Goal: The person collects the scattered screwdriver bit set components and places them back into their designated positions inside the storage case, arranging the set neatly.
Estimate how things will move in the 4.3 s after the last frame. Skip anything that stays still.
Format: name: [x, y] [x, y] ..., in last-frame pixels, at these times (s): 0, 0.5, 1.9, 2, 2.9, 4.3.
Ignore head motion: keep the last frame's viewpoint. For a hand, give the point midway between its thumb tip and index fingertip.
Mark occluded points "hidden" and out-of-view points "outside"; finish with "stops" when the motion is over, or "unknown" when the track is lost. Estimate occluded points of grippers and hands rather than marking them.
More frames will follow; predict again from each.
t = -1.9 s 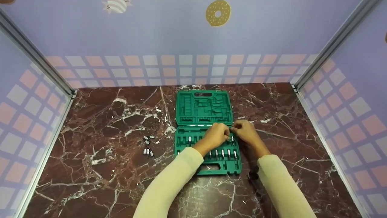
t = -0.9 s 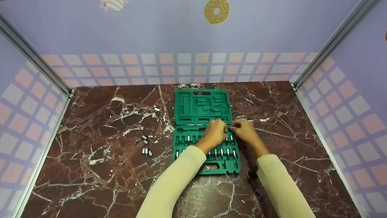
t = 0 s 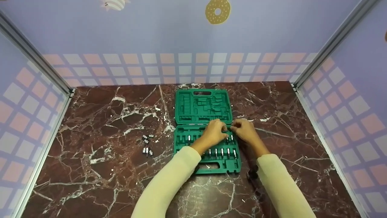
left hand: [226, 131] [220, 131] [167, 127] [163, 127] [152, 132] [151, 130]

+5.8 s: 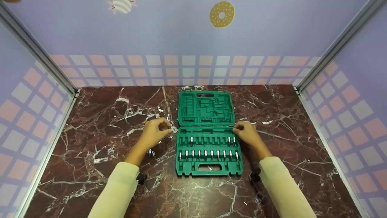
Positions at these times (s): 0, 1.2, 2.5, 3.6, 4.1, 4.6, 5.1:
chrome bit socket: [171, 130] [210, 132] [225, 139] stops
left hand: [169, 127] [209, 128] [225, 136] [223, 133] [223, 132] [222, 131] [217, 130]

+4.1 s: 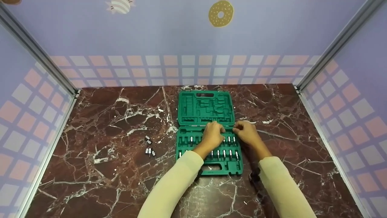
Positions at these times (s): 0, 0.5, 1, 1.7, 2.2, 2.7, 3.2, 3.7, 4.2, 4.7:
left hand: [223, 132] [221, 131] [216, 129] [197, 127] [180, 128] [158, 132] [148, 135] stops

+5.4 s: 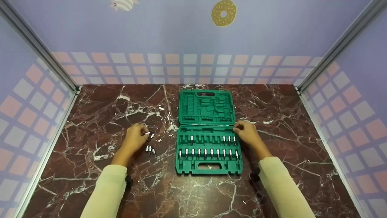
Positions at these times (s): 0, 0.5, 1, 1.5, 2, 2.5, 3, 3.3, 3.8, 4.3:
chrome bit socket: [148, 133] [150, 131] [160, 129] [175, 127] [191, 130] [206, 131] [215, 135] [218, 137] stops
left hand: [146, 131] [148, 129] [159, 127] [174, 125] [190, 126] [206, 129] [215, 132] [218, 133] stops

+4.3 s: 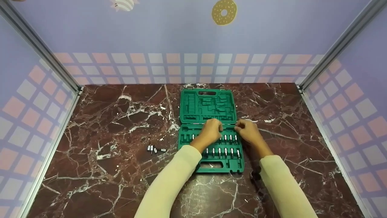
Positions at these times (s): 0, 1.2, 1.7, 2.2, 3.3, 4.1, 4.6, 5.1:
left hand: [220, 131] [215, 126] [198, 122] [181, 125] [149, 140] [148, 142] stops

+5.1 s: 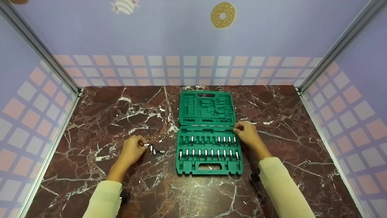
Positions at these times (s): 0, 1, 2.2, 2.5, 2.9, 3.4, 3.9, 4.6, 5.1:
chrome bit socket: [146, 145] [159, 136] [197, 130] [206, 132] [212, 136] [214, 139] stops
left hand: [144, 143] [158, 132] [197, 127] [206, 128] [212, 132] stops

